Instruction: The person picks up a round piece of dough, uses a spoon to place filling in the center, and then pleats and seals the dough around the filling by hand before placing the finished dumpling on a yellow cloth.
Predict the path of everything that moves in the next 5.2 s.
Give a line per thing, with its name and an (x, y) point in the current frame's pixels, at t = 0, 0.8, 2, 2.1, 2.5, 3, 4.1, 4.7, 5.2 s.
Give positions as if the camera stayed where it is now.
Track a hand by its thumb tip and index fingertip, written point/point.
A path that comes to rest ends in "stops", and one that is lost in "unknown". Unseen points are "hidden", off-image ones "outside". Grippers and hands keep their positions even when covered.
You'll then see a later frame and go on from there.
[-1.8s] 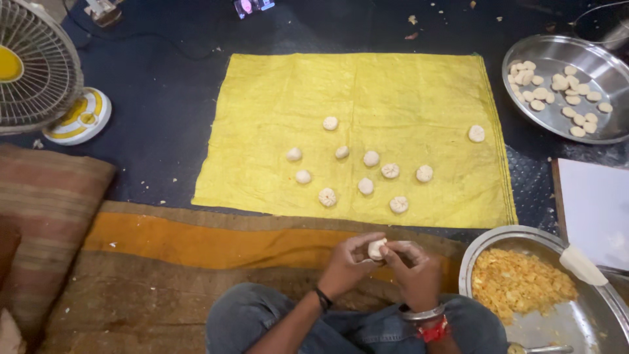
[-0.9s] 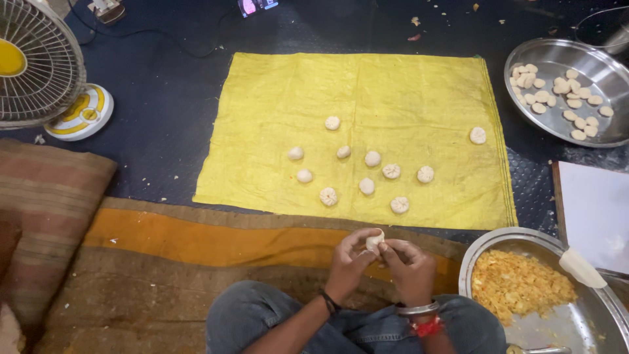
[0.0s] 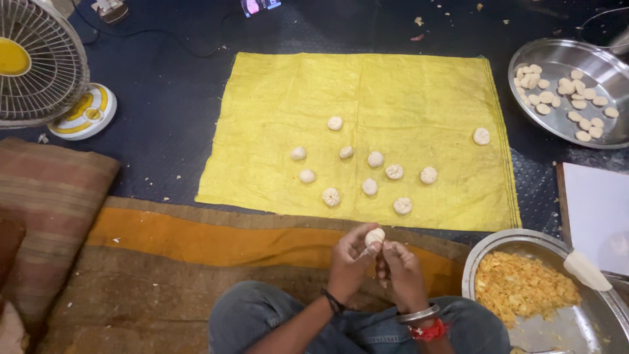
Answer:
round pleated dumpling: (374, 237) (375, 240) (372, 244) (376, 245) (387, 237) (431, 211) stops
round dough wrapper: (588, 270) (588, 270) (588, 270) (588, 270) (588, 270) (588, 270) (469, 247) (352, 269) (354, 270)
left hand: (378, 244)/(375, 224) (369, 238)/(376, 232) (373, 241)/(379, 235) (365, 234)/(378, 235) (359, 236)/(364, 231) (367, 244)/(373, 242) (374, 249)/(380, 250) (364, 252)/(372, 246) (361, 242)/(374, 246)
right hand: (387, 243)/(377, 251) (382, 248)/(383, 250) (406, 249)/(405, 238) (406, 246)/(406, 235) (390, 239)/(392, 226) (471, 214)/(472, 212) (480, 247)/(479, 241) (540, 304)/(549, 296) (509, 290)/(516, 283)

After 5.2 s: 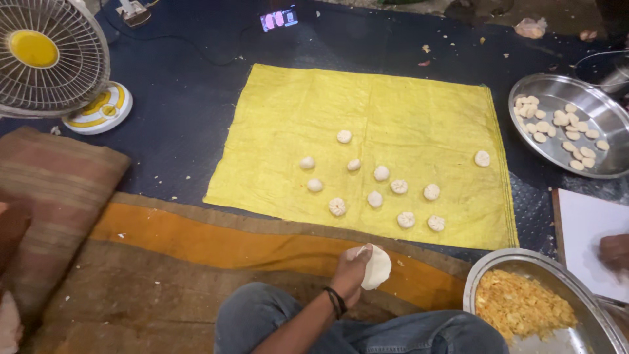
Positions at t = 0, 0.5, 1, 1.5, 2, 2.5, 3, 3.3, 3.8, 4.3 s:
round dough wrapper: (374, 266) (378, 265) (379, 267) (380, 267) (381, 263) (381, 266) (379, 267) (377, 259) (375, 254) (382, 259)
metal spoon: hidden (520, 332) (531, 318) (510, 313) (519, 323) (511, 289) (395, 256) (386, 259) (506, 289) (519, 312)
left hand: (369, 246)/(380, 251) (369, 246)/(381, 250) (371, 248)/(383, 252) (370, 248)/(383, 252) (372, 247)/(383, 250) (369, 245)/(383, 251) (365, 241)/(379, 243) (359, 238)/(379, 239) (361, 237)/(374, 234) (364, 238)/(379, 237)
right hand: (505, 301)/(511, 295) (527, 314)/(536, 309) (525, 321)/(529, 318) (508, 311)/(508, 313) (530, 317)/(529, 320) (514, 301)/(510, 299) (401, 267)/(402, 261) (397, 272)/(393, 256) (506, 304)/(514, 293) (521, 311)/(527, 308)

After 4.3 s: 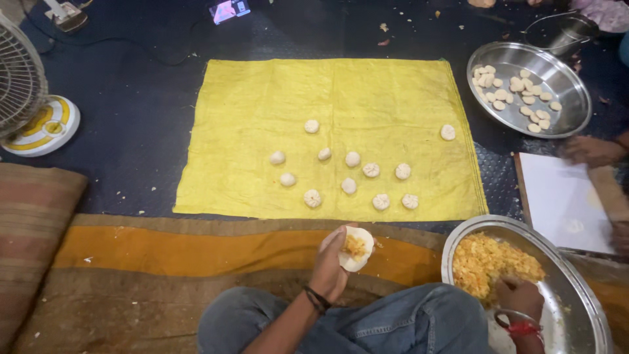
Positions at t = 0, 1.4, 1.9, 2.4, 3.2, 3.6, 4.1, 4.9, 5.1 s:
metal spoon: (494, 279) (364, 248) (516, 305) (511, 319) stops
left hand: (341, 229)/(356, 227) (341, 229)/(358, 227) (350, 230)/(363, 226) (360, 241)/(358, 224) (365, 241)/(365, 224) (366, 243)/(362, 226) (367, 253)/(367, 236) (368, 252)/(368, 236) (365, 246)/(366, 236)
right hand: (497, 278)/(502, 275) (382, 257)/(376, 242) (532, 306)/(536, 298) (387, 269)/(397, 242) (379, 255)/(379, 243) (381, 255)/(378, 248) (378, 254)/(382, 242) stops

